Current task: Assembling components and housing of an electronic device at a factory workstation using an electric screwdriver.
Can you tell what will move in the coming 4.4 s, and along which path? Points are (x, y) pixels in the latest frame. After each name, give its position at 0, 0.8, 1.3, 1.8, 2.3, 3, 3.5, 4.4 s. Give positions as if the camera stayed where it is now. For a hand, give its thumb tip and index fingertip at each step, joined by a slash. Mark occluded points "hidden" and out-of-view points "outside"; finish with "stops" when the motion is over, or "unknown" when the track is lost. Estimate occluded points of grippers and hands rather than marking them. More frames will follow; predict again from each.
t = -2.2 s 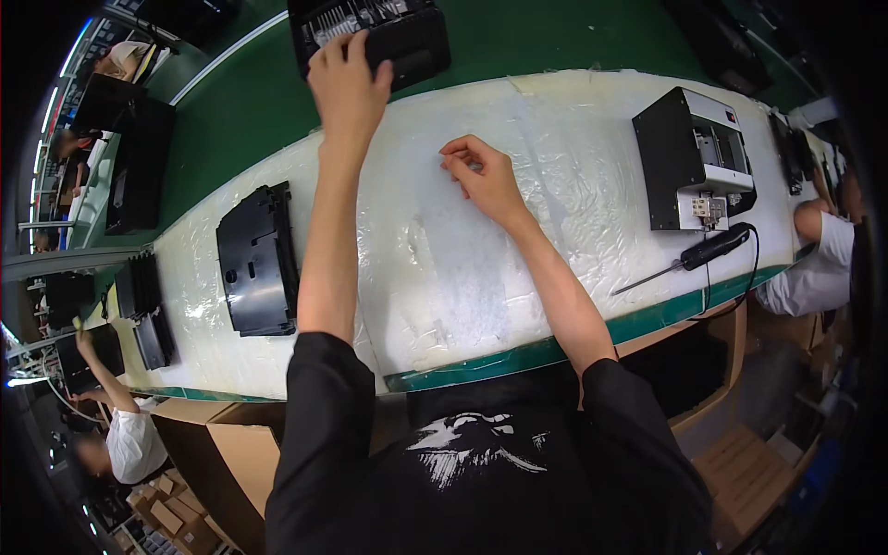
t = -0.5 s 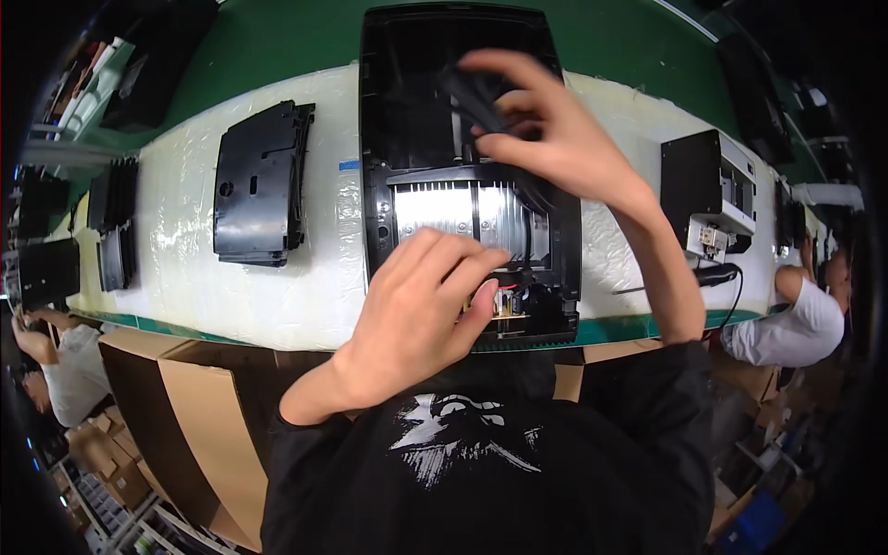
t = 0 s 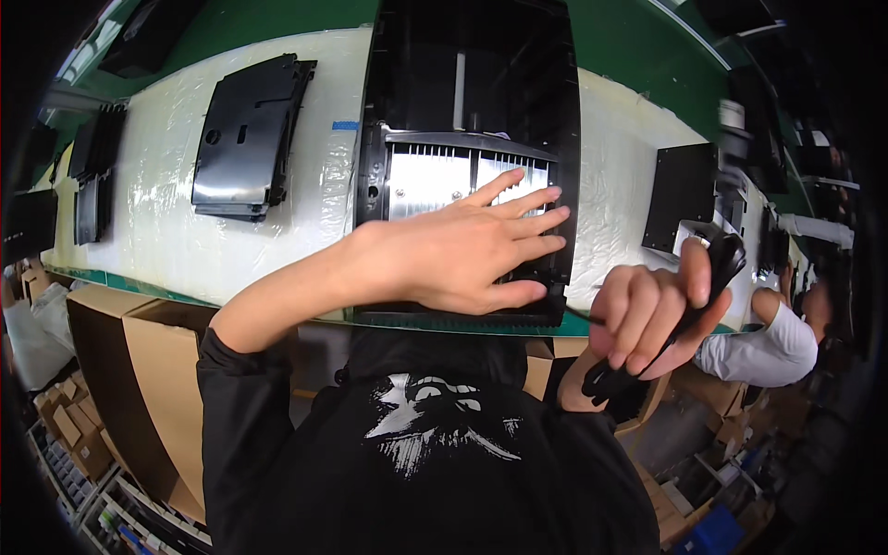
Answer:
black device housing with heat sinks: (469, 146) (477, 151) (475, 156) (471, 160) (468, 159) (456, 169) (461, 170) (476, 154)
bundled black power cord: (673, 316) (722, 329) (691, 284) (639, 323) (577, 299) (592, 303) (590, 296) (586, 284)
left hand: (526, 311)/(556, 237) (548, 324)/(570, 271) (560, 295)/(554, 275) (526, 310)/(528, 294) (526, 302)/(527, 286) (527, 313)/(526, 300) (505, 239)/(514, 216) (265, 102)/(214, 46)
right hand: (729, 278)/(694, 279) (791, 348)/(781, 313) (734, 287)/(722, 270) (671, 327)/(649, 308) (561, 311)/(577, 303) (566, 320)/(585, 325) (567, 314)/(579, 318) (595, 201)/(600, 197)

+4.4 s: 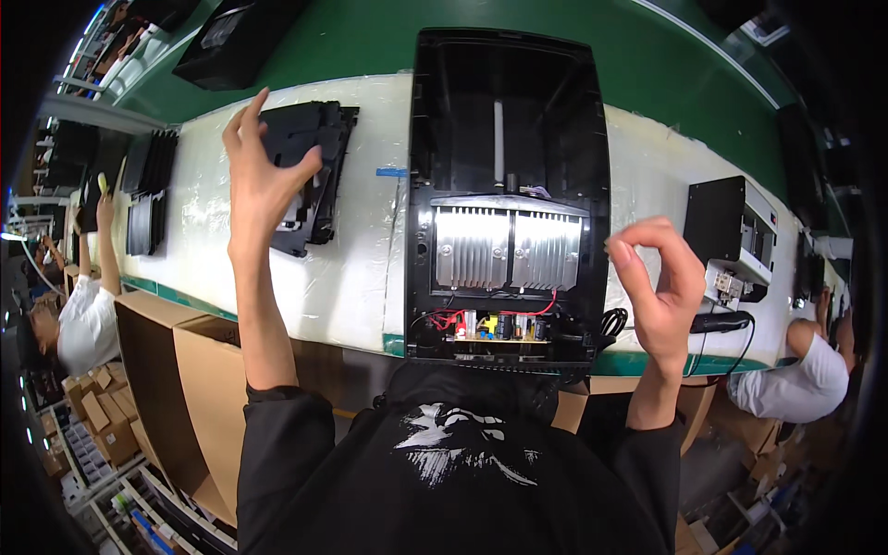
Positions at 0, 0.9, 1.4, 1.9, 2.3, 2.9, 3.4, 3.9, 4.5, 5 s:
black device housing with heat sinks: (506, 205) (506, 205) (506, 205) (506, 205) (506, 205) (506, 205) (506, 205) (506, 205) (506, 205) (479, 195)
black plastic divider panel: (298, 173) (521, 138) (526, 133) (523, 140) (510, 152) (508, 153) (534, 164) (515, 164) stops
black electric screwdriver: (719, 322) (719, 322) (719, 322) (719, 322) (719, 322) (719, 322) (719, 322) (719, 322) (732, 358) (801, 414)
left hand: (315, 148)/(263, 93) (431, 141)/(471, 53) (412, 139)/(417, 125) (404, 153)/(409, 139) (391, 156)/(401, 137) (384, 154)/(393, 136) (475, 160)/(511, 129) (489, 164)/(509, 154) (434, 183)/(438, 132) (403, 278)/(380, 188)
right hand: (616, 251)/(621, 247) (537, 194)/(549, 117) (583, 176)/(596, 165) (581, 184)/(591, 171) (590, 182)/(610, 140) (582, 181)/(606, 147) (579, 180)/(601, 154) (659, 206)/(687, 187) (754, 354)/(751, 353) unknown

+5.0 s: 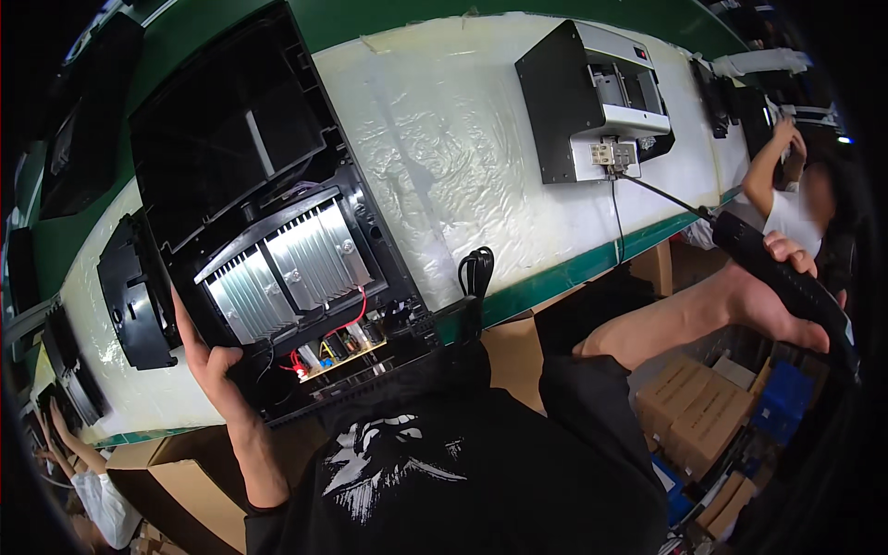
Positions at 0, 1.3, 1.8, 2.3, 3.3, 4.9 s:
black electric screwdriver: (777, 275) hidden hidden (705, 483) (576, 445) (753, 91)
left hand: (231, 353)/(179, 280) (264, 368)/(198, 334) (351, 397)/(344, 376) (294, 331)/(285, 326) (272, 330)/(273, 339) (225, 342)/(248, 349)

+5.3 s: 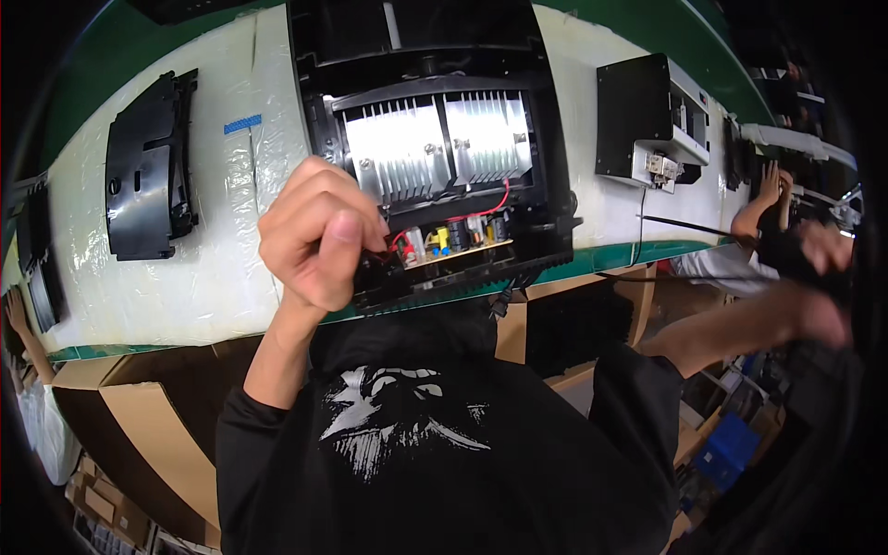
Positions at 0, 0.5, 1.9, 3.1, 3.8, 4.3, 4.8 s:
black device housing with heat sinks: (430, 94) (430, 94) (430, 94) (444, 115) (428, 149) (429, 193) (425, 197)
bundled black power cord: (573, 205) (573, 205) (573, 205) (573, 205) (571, 269) (563, 299) (560, 294)
black plastic divider panel: (420, 53) (420, 53) (420, 53) (442, 73) (429, 114) (429, 158) (424, 161)
black electric screwdriver: (805, 261) (725, 445) (483, 427) (782, 307) (770, 148) hidden hidden
left hand: (355, 206)/(365, 237) (371, 246)/(383, 257) (392, 246)/(390, 265) (332, 203)/(328, 87) (314, 246)/(326, 145) (318, 280)/(321, 200) (318, 280)/(318, 201)

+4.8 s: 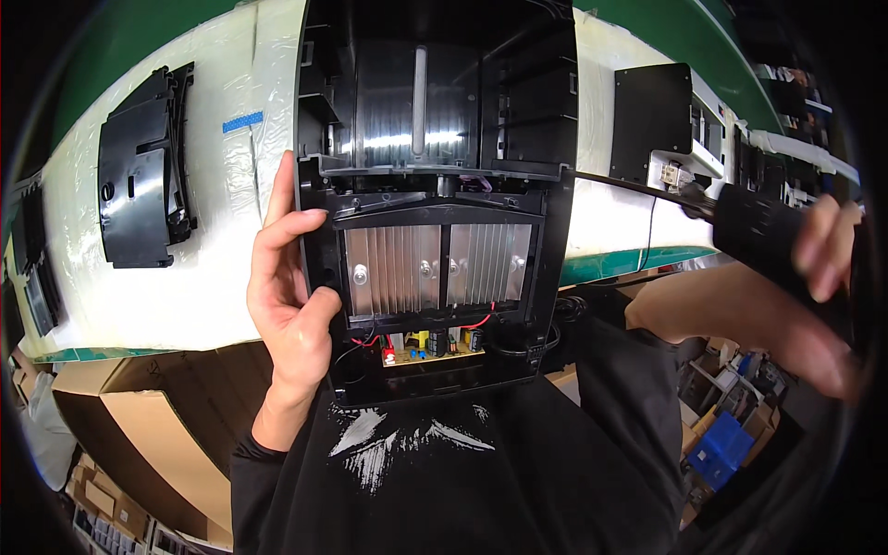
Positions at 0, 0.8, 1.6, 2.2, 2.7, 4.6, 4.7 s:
black device housing with heat sinks: (437, 208) (440, 209) (441, 207) (435, 207) (424, 199) (461, 248) (459, 245)
black plastic divider panel: (437, 169) (444, 168) (447, 166) (445, 175) (441, 173) (504, 227) (502, 226)
black electric screwdriver: hidden (739, 216) (707, 211) (805, 346) (783, 301) (810, 107) (817, 135)
left hand: (323, 295)/(322, 215) (324, 295)/(320, 222) (329, 302)/(320, 226) (325, 300)/(316, 224) (309, 301)/(299, 219) (354, 206)/(433, 98) (356, 204)/(437, 102)

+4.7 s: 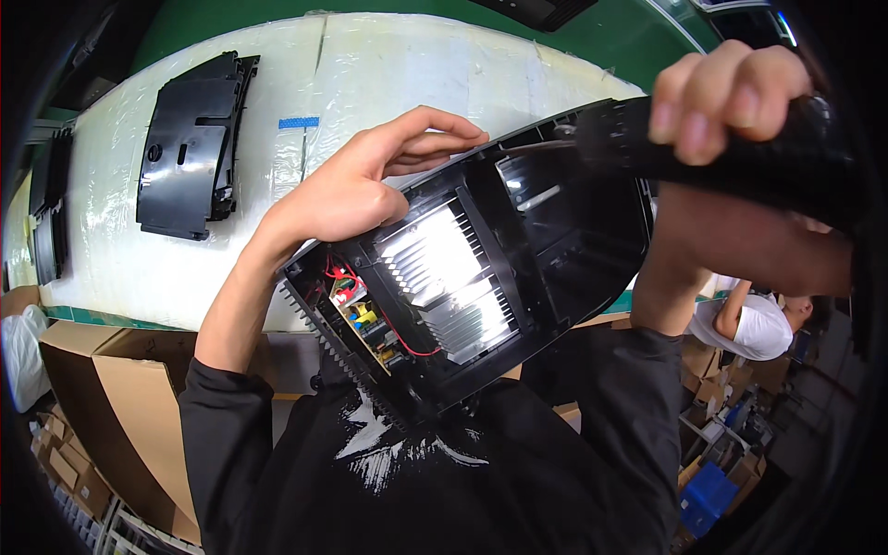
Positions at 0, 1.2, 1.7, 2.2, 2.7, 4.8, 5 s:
black device housing with heat sinks: (479, 254) hidden (473, 260) (471, 257) (498, 221) (565, 151) (571, 150)
black plastic divider panel: (518, 239) hidden (520, 241) (521, 238) (538, 213) (568, 147) (572, 147)
black electric screwdriver: (728, 146) (685, 135) (663, 127) (649, 106) (809, 319) hidden (732, 365)

